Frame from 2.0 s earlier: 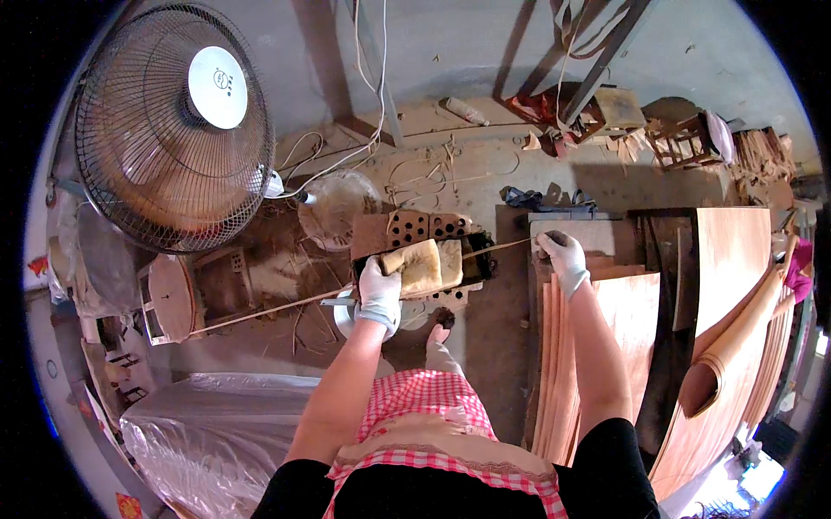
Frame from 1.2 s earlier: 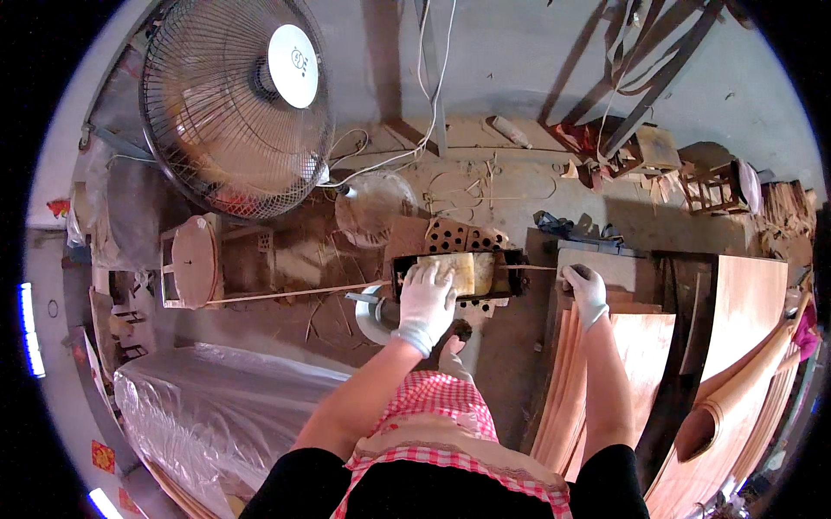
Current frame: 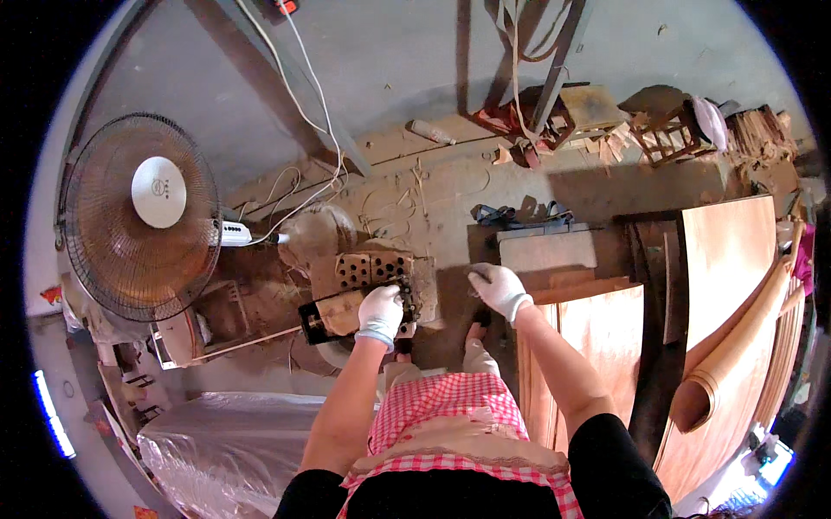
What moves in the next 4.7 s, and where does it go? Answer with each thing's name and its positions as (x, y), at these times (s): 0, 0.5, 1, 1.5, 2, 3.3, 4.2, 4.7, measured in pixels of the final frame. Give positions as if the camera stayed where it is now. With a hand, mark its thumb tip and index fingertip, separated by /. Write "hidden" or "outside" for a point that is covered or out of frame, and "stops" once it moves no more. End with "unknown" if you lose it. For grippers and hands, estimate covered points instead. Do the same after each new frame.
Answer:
long thin brown paper tape: (260, 341) (261, 340) (411, 295) (411, 298) (429, 294) (432, 294) (607, 234) (543, 151)
left hand: (399, 297)/(399, 294) (388, 304)/(387, 304) (392, 305)/(389, 303) (392, 306)/(387, 302) (394, 304)/(390, 300) (381, 290)/(373, 275) (471, 278)/(468, 282) (415, 229)/(417, 228)
right hand: (472, 274)/(472, 269) (421, 302)/(413, 292) (414, 303)/(410, 289) (408, 306)/(410, 292) (433, 302)/(430, 297) (463, 285)/(459, 290) (721, 198)/(720, 202) (660, 113)/(659, 118)

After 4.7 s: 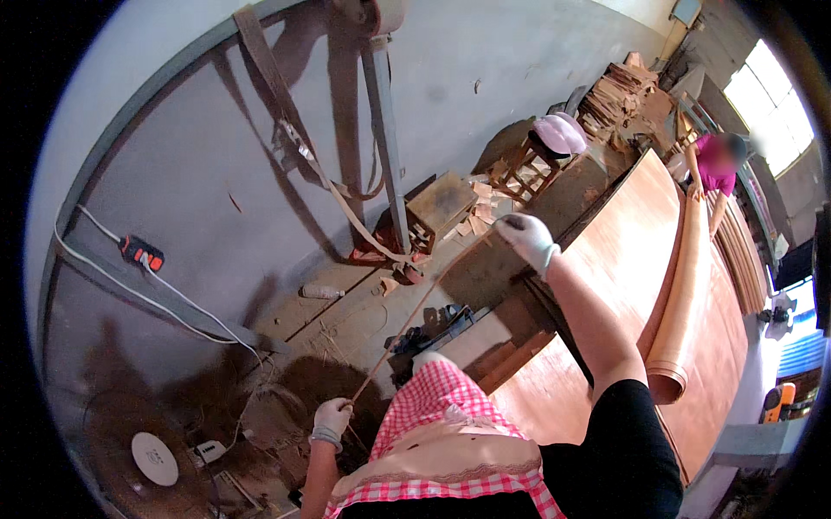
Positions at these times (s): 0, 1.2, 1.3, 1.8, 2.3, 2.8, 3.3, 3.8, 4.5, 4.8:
long thin brown paper tape: (413, 314) (395, 322) (393, 323) (405, 345) (426, 317) (460, 322) (485, 315) (540, 294) (569, 240) (581, 232)
left hand: (349, 407)/(350, 403) (403, 277)/(404, 255) (413, 287)/(408, 270) (438, 294)/(431, 287) (458, 248)/(446, 243) (509, 254)/(504, 253) (543, 231)/(540, 229) (593, 194)/(591, 190) (587, 171)/(584, 172) (598, 170)/(595, 171)
right hand: (495, 226)/(498, 223) (416, 232)/(410, 237) (423, 228)/(423, 239) (418, 218)/(421, 228) (445, 221)/(450, 232) (481, 211)/(481, 221) (514, 233)/(513, 241) (604, 199)/(597, 202) (582, 176)/(575, 181) (583, 184)/(578, 187)

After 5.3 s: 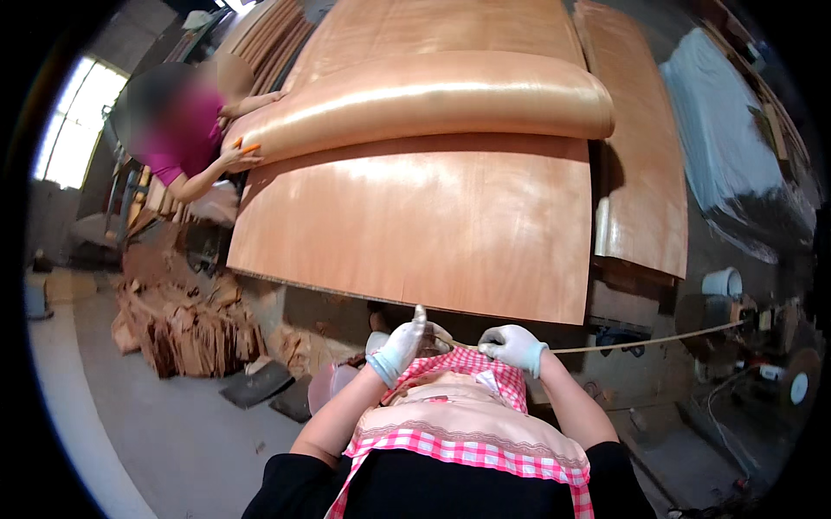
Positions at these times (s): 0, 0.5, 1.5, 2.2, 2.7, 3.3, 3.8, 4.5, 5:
long thin brown paper tape: (643, 343) (529, 316) (568, 330) (516, 341) (324, 290) (324, 279) (321, 282) (325, 282) (386, 292)
left hand: (419, 305)/(444, 337) (343, 304)/(343, 304) (302, 292)/(300, 292) (251, 286)/(248, 290) (248, 281)/(245, 282) (243, 261)/(239, 260) (245, 263)/(241, 261) (245, 263)/(233, 262) (238, 261)/(229, 267)
right hand: (482, 349)/(484, 349) (361, 316)/(369, 319) (420, 317)/(428, 313) (441, 311)/(445, 299) (461, 315)/(474, 312) (479, 306)/(485, 309) (465, 305)/(475, 307) (458, 304)/(472, 304) (447, 301)/(462, 302)

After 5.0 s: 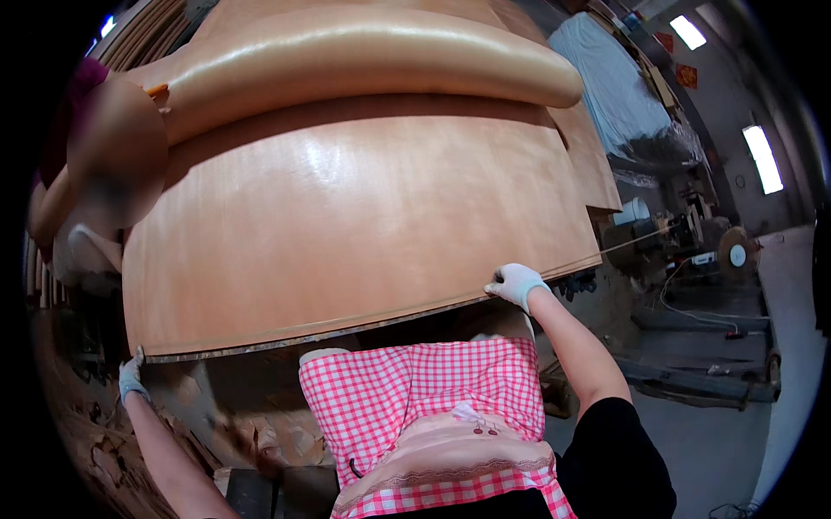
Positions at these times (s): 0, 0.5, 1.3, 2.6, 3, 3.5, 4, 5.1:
long thin brown paper tape: (390, 313) (549, 273) (655, 247) (604, 293) (544, 321) (316, 318) (301, 332) (561, 275)
left hand: (138, 343)/(129, 356) (240, 319)/(209, 303) (444, 295)/(438, 260) (487, 344)/(482, 329) (416, 350)/(414, 345) (168, 328)/(169, 333) (150, 333)/(150, 337) (466, 291)/(442, 248)
right hand: (487, 290)/(498, 286) (484, 292)/(493, 288) (580, 273)/(576, 270) (493, 343)/(491, 338) (421, 356)/(413, 327) (522, 281)/(524, 282) (503, 294)/(510, 296) (472, 291)/(481, 288)

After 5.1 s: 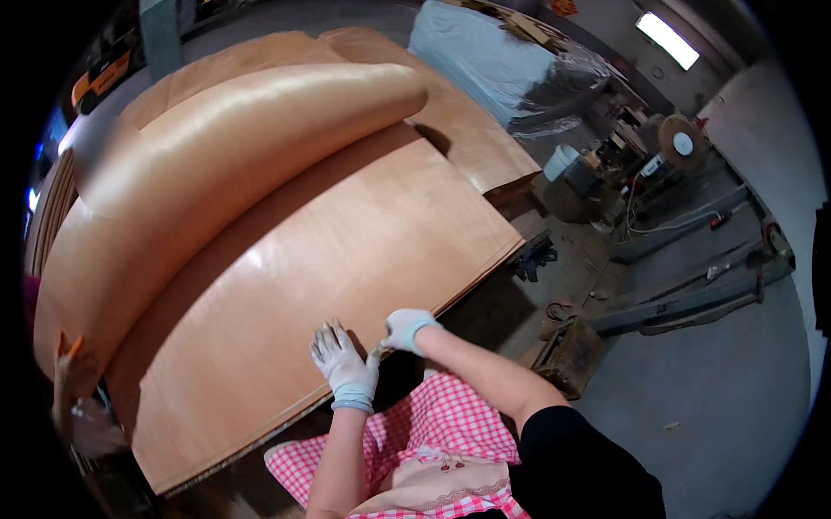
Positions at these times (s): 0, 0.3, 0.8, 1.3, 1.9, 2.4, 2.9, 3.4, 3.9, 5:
long thin brown paper tape: (467, 285) (499, 258) (501, 265) (503, 275) (402, 374) (256, 429) (268, 428) (471, 274) (540, 231) (502, 281)
left hand: (374, 350)/(331, 323) (365, 361)/(310, 331) (365, 368)/(308, 334) (429, 366)/(412, 354) (325, 423)/(321, 418) (171, 480)/(170, 482) (170, 482)/(167, 483) (269, 401)/(239, 382) (349, 363)/(314, 339) (402, 393)/(395, 380)
right hand: (383, 345)/(395, 336) (452, 300)/(449, 298) (517, 252)/(520, 250) (440, 344)/(440, 338) (315, 438)/(312, 428) (406, 323)/(409, 322) (397, 337)/(414, 325) (381, 348)/(399, 335) (484, 274)/(480, 272) (395, 398)/(388, 390)

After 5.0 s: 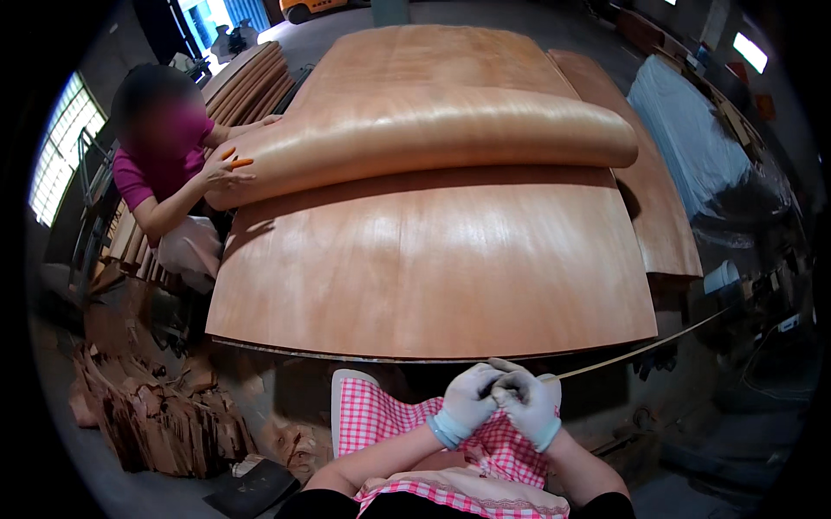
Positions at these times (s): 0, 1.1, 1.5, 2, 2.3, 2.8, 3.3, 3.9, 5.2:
long thin brown paper tape: (636, 350) (553, 257) (557, 258) (547, 270) (547, 295) (556, 300) (564, 302) (562, 328) (347, 355)
left hand: (502, 394)/(504, 380) (421, 257)/(386, 232) (424, 256)/(422, 235) (395, 247)/(391, 228) (370, 284)/(341, 271) (396, 295)/(356, 270) (417, 302)/(371, 272) (394, 325)/(396, 321) (221, 325)/(220, 331)
right hand: (496, 394)/(494, 385) (449, 244)/(453, 250) (452, 246)/(454, 252) (433, 270)/(435, 273) (420, 299)/(422, 307) (438, 303)/(447, 310) (439, 306)/(448, 311) (435, 333)/(442, 338) (555, 350)/(563, 351)

